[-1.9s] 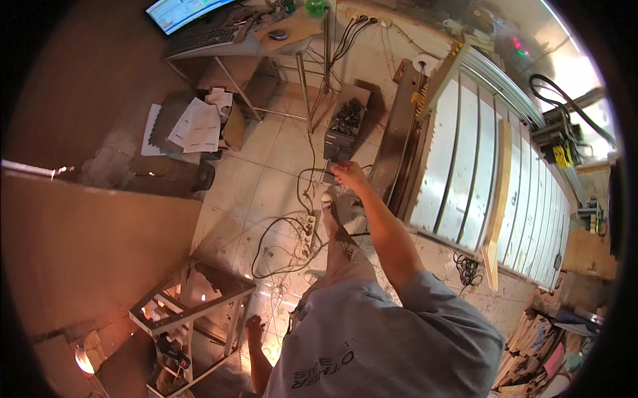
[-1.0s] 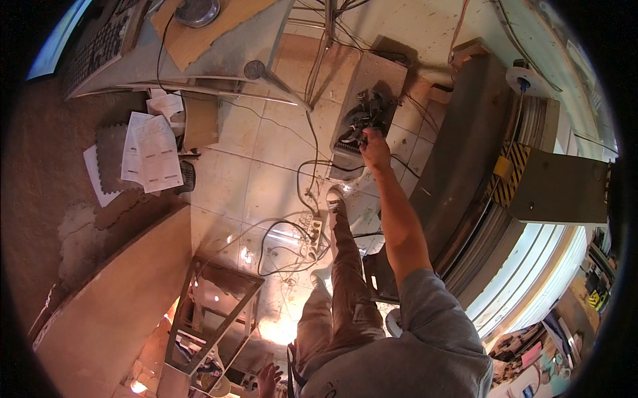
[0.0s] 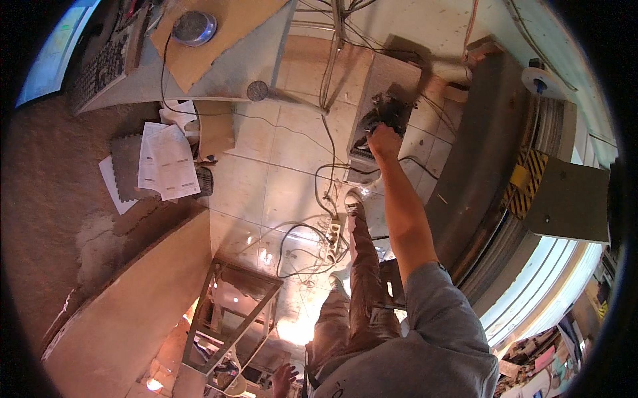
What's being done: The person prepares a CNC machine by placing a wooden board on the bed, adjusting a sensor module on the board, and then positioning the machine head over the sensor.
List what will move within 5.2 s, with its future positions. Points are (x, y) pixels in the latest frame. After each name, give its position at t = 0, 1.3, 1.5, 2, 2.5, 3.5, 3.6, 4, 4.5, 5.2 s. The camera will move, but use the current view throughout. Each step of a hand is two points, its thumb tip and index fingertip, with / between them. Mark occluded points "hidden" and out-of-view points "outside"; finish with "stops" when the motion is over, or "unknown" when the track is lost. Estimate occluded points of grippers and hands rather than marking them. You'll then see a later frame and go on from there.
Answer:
black metal hold-down clamp with bolt: hidden (387, 367) (396, 361) (443, 354) (510, 336) (538, 326) (535, 328) (526, 345) (522, 342) (514, 347)
black metal hold-down clamp with bolt: hidden (402, 384) (420, 388) (532, 331) (546, 313) (539, 318) stops
left hand: (287, 368)/(288, 365) (386, 354)/(398, 345) (396, 360)/(403, 355) (447, 354)/(450, 346) (513, 340)/(514, 328) (532, 313)/(532, 300) (529, 315)/(529, 304) (524, 328)/(525, 316) (517, 340)/(525, 329) (508, 344)/(507, 337)
right hand: (366, 135)/(380, 131) (392, 383)/(404, 373) (410, 388)/(421, 377) (527, 330)/(531, 322) (541, 309)/(546, 306) (541, 327)/(541, 320) (536, 331)/(536, 325) (532, 348)/(530, 343) (528, 350)/(525, 345) (518, 354)/(515, 349)

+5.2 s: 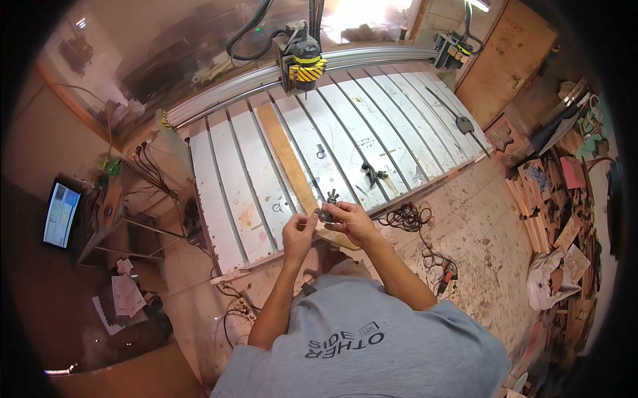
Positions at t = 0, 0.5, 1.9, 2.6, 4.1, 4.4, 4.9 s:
black metal hold-down clamp with bolt: (326, 211) (317, 200) (316, 166) (279, 104) (285, 107) (282, 108) (283, 114)
left hand: (314, 218)/(309, 218) (318, 214)/(312, 208) (286, 205)/(277, 193) (303, 180)/(289, 161) stops
right hand: (330, 205)/(325, 209) (322, 203)/(314, 196) (314, 165)/(321, 164) (276, 111)/(280, 107) (287, 96)/(289, 100) (288, 112)/(288, 104) (283, 120)/(281, 110)

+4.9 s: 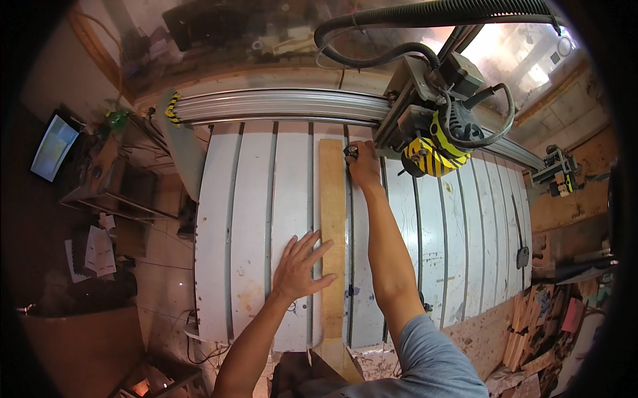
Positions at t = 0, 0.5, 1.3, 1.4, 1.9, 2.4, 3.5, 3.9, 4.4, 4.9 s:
right hand: (349, 160)/(352, 144) (345, 149)/(359, 132) (357, 158)/(354, 143) (354, 153)/(356, 137) (359, 163)/(355, 151) (357, 168)/(359, 154) (350, 164)/(356, 169) (353, 163)/(359, 166) (352, 162)/(365, 146) (344, 165)/(346, 144)

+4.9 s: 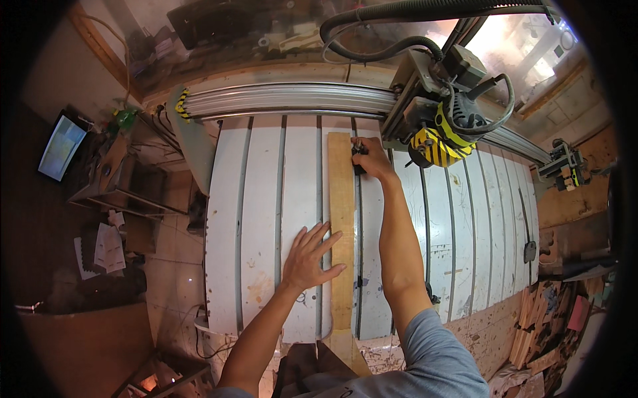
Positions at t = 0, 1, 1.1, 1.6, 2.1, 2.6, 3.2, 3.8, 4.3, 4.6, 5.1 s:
black metal hold-down clamp with bolt: (358, 154) (360, 143) stops
right hand: (352, 158)/(354, 138) (354, 144)/(361, 134) (356, 143)/(363, 132) (355, 154)/(358, 140) (355, 147)/(365, 137) (353, 137)/(363, 133) (349, 140)/(352, 134) (357, 132)/(351, 132) (354, 144)/(357, 134) (358, 149)/(360, 141) (361, 151)/(360, 141)

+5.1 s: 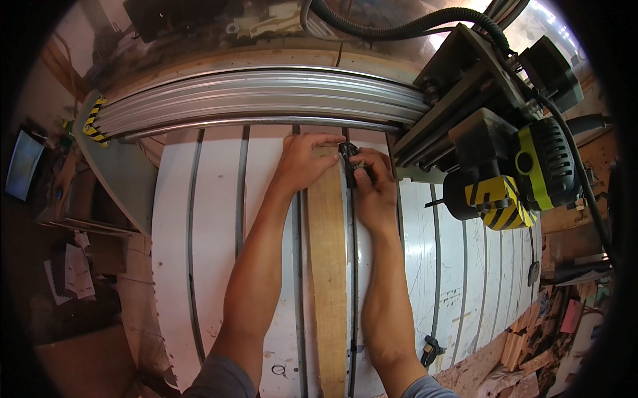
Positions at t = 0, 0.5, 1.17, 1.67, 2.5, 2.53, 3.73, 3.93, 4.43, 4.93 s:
left hand: (333, 157)/(338, 139) (333, 157)/(339, 139) (335, 156)/(342, 139) (336, 153)/(345, 139) (335, 153)/(344, 131) (335, 153)/(344, 131) (339, 154)/(346, 146) stops
right hand: (356, 173)/(355, 159) (355, 165)/(369, 168) (358, 174)/(351, 164) (347, 168)/(359, 148) (361, 174)/(361, 154) (360, 174)/(360, 154) (356, 173)/(369, 169) (358, 179)/(365, 166) (354, 177)/(363, 172) (372, 184)/(366, 166)

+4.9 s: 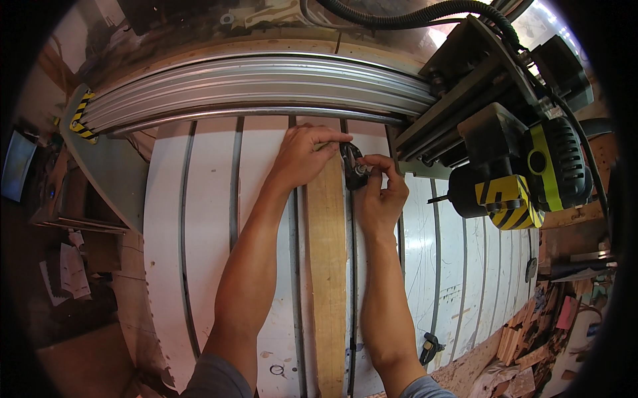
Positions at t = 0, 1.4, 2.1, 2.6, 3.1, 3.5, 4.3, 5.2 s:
long wooden board with angled end: (327, 261) (328, 260) (327, 260) (326, 262) (326, 261) (326, 260) (325, 260) (337, 275)
left hand: (335, 147)/(347, 136) (335, 146)/(347, 141) (335, 147)/(347, 145) (328, 154)/(346, 144) (329, 152)/(348, 143) (327, 153)/(344, 145) (328, 151)/(339, 148) (339, 163)/(348, 149)
right hand: (371, 177)/(365, 159) (349, 171)/(360, 158) (350, 169)/(355, 154) (349, 172)/(355, 157) (351, 168)/(359, 151) (348, 169)/(355, 155) (348, 170)/(356, 156) (373, 185)/(367, 175)

